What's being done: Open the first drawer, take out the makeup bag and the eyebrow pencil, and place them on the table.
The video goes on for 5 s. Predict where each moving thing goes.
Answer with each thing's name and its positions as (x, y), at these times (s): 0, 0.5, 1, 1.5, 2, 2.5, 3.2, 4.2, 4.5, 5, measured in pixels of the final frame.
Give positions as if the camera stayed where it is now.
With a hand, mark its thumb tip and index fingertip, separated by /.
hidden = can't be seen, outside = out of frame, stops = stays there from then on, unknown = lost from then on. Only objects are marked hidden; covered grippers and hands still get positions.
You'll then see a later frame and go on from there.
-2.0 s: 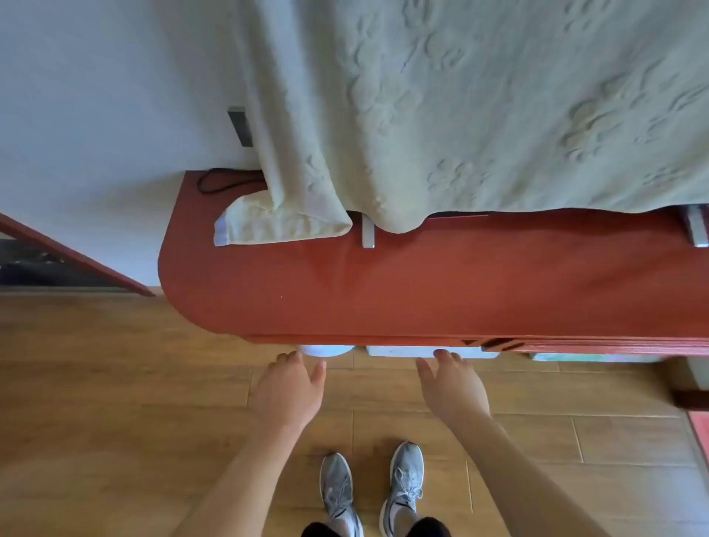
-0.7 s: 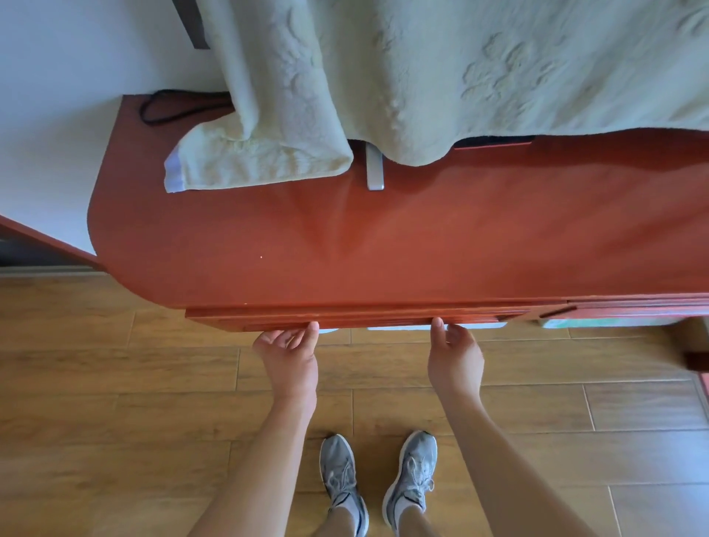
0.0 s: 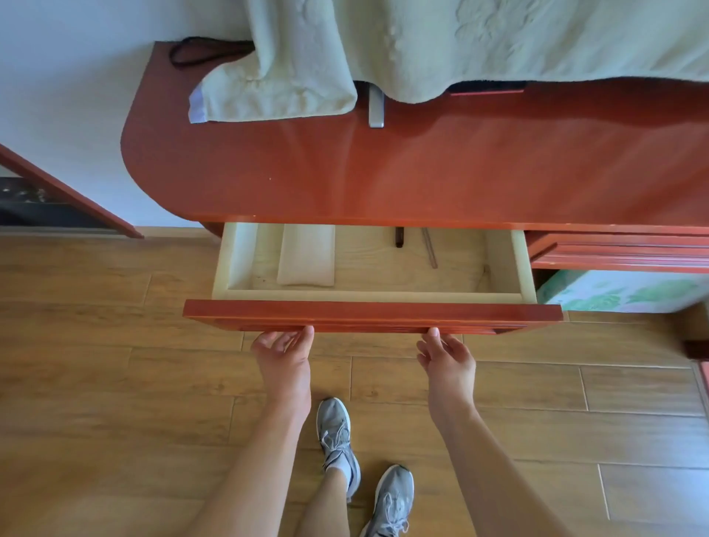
wooden drawer with red front: (372, 314) (372, 339) (369, 350) stops
cream makeup bag with snap flap: (307, 252) (307, 252) (307, 252) (307, 252) (307, 252) (313, 268) (320, 265) (312, 196) (319, 163) (331, 154)
left hand: (311, 328)/(279, 328) (310, 352)/(275, 351) (310, 374)/(286, 360) (306, 361)/(298, 325) (298, 269)/(289, 239) (305, 270)/(282, 238) (310, 260)/(281, 239) (295, 205)/(271, 162) (309, 173)/(286, 132) (318, 161)/(297, 126)
right hand: (431, 328)/(433, 334) (432, 353)/(430, 358) (433, 369)/(444, 363) (450, 386)/(462, 345) (434, 255)/(439, 229) (416, 223)/(424, 194) (416, 221)/(423, 191) (414, 208)/(422, 176) stops

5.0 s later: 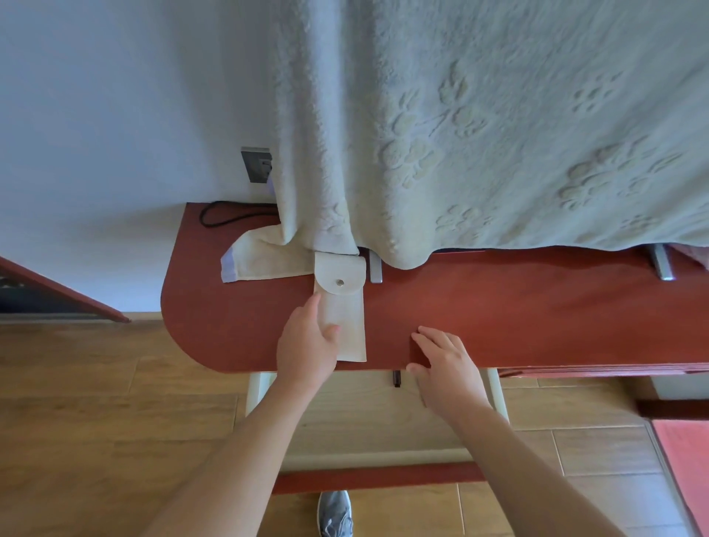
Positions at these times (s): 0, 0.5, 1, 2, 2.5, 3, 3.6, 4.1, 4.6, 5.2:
dark brown eyebrow pencil: (397, 378) (397, 378) (397, 378) (390, 380) (388, 388) (387, 408) (413, 424) (423, 345) (407, 304) (404, 304)
thin pale pink eyebrow pencil: (421, 386) (421, 386) (421, 386) (423, 380) (428, 389) (434, 402) (467, 417) (460, 345) (441, 303) (437, 308)
left hand: (334, 323)/(316, 291) (347, 339)/(327, 312) (412, 397)/(401, 371) (393, 380)/(392, 386) (393, 406)/(392, 421) (389, 436)/(393, 441) (422, 460)/(422, 453) (423, 375)/(428, 394) (418, 319)/(405, 310) (417, 321)/(404, 313)
right hand: (411, 359)/(416, 328) (411, 360)/(418, 329) (433, 396)/(440, 379) (425, 385)/(426, 383) (436, 410)/(432, 410) (446, 439)/(447, 444) (488, 466)/(495, 483) (477, 388)/(489, 399) (449, 330)/(455, 338) (440, 332)/(443, 330)

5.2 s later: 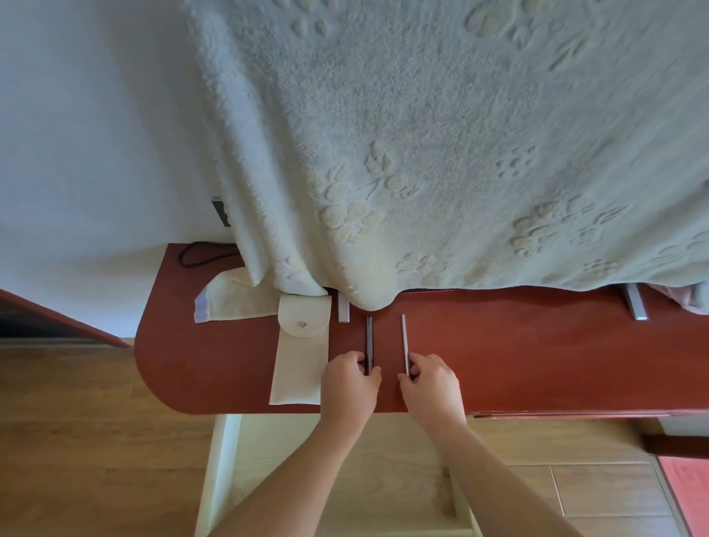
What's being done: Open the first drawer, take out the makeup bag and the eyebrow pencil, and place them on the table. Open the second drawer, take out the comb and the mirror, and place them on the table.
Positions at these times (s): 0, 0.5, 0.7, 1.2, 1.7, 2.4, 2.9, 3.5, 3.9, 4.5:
wooden drawer with red front: (346, 528) (346, 528) (346, 528) (345, 530) (345, 526) (343, 458) (343, 433) (344, 412) stops
left hand: (379, 363)/(368, 354) (360, 416)/(344, 390) (342, 481)/(322, 438) outside/(290, 532) outside/(284, 534) (299, 481)/(268, 418) (297, 447)/(260, 394) (288, 413)/(260, 396) (289, 432)/(264, 394) (321, 506)/(291, 445)
right hand: (404, 373)/(407, 371) (411, 414)/(414, 386) (402, 477)/(406, 438) outside/(392, 535) outside (383, 478)/(392, 422) (379, 445)/(388, 388) (391, 410)/(389, 390) (386, 429)/(388, 396) (419, 500)/(436, 433)

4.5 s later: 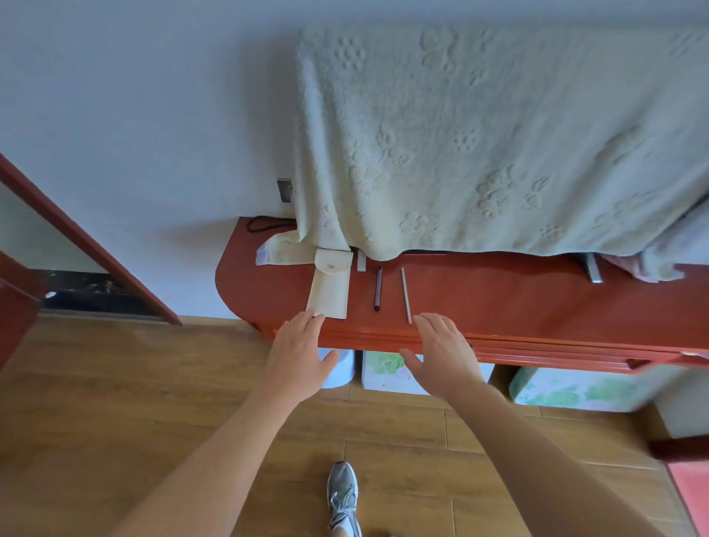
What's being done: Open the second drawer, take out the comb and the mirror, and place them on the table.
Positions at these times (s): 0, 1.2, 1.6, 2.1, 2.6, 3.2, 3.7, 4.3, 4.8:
wooden drawer with red front: (565, 358) (565, 358) (565, 358) (565, 358) (565, 358) (553, 358) (550, 356) (568, 380) (589, 440)
left hand: (339, 346)/(322, 313) (517, 380)/(500, 344) (593, 368)/(570, 332) (587, 389)/(562, 374) (535, 369)/(509, 367) (515, 359)/(480, 364) (514, 359)/(481, 362) (520, 391)/(493, 390) (533, 448)/(503, 444)
right hand: (401, 342)/(415, 310) (639, 401)/(630, 384) outside/(708, 374) (682, 395)/(677, 393) (604, 378)/(603, 380) (587, 364)/(579, 375) (584, 363)/(575, 373) (594, 395)/(592, 399) (614, 453)/(612, 458)

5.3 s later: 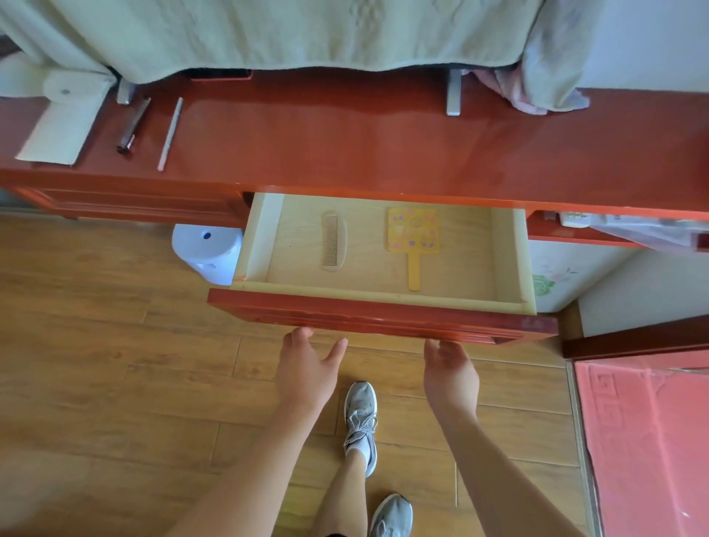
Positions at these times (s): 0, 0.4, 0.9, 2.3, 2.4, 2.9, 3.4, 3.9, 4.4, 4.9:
small cream comb: (335, 240) (335, 240) (335, 240) (337, 256) (337, 257) (340, 268) (341, 269) (342, 267) (333, 257) (324, 234)
yellow hand mirror: (413, 236) (413, 236) (413, 236) (415, 249) (415, 251) (414, 253) (413, 254) (412, 243) (412, 238) (418, 220)
left hand: (343, 338)/(312, 331) (335, 357)/(297, 327) (312, 365)/(283, 314) (355, 256)/(333, 222) (355, 256)/(334, 227) (347, 259)/(329, 231) (341, 262)/(327, 233) (338, 263)/(324, 239) (332, 263)/(316, 245) (321, 249)/(303, 231)
right hand: (432, 340)/(435, 347) (425, 371)/(453, 339) (448, 379)/(478, 330) (397, 262)/(421, 243) (398, 263)/(419, 242) (408, 269)/(418, 248) (416, 272)/(420, 249) (404, 265)/(407, 239) (411, 270)/(415, 241) (421, 263)/(421, 224)

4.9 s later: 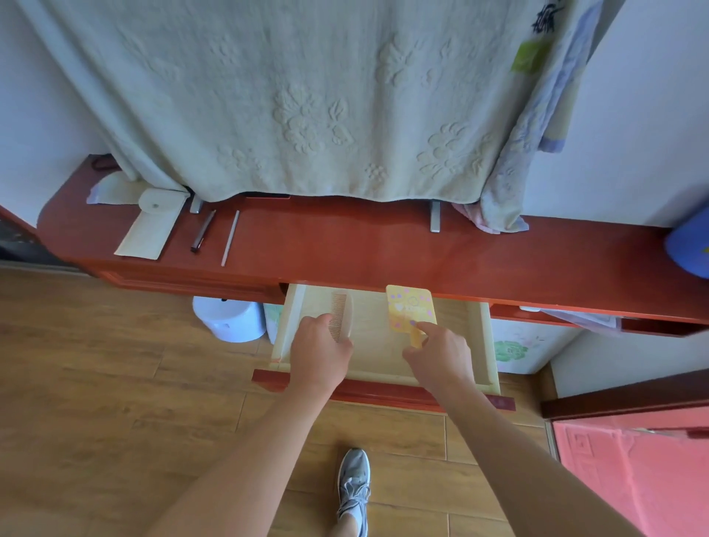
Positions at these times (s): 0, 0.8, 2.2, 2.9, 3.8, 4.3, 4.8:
wooden drawer with red front: (382, 393) (382, 393) (382, 393) (382, 393) (383, 354) (385, 325) (384, 321)
small cream comb: (341, 317) (354, 244) stops
yellow hand mirror: (411, 312) (404, 242) stops
left hand: (346, 335)/(332, 321) (359, 257)/(346, 247) (364, 273)/(349, 254) (349, 384)/(347, 351) (341, 356)/(341, 340) (347, 325)/(344, 292) (352, 317)/(336, 269)
right hand: (414, 348)/(414, 318) (403, 268)/(406, 248) (403, 271)/(416, 251) (417, 385)/(422, 354) (424, 359)/(422, 354) (422, 331)/(425, 308) (415, 315)/(434, 273)

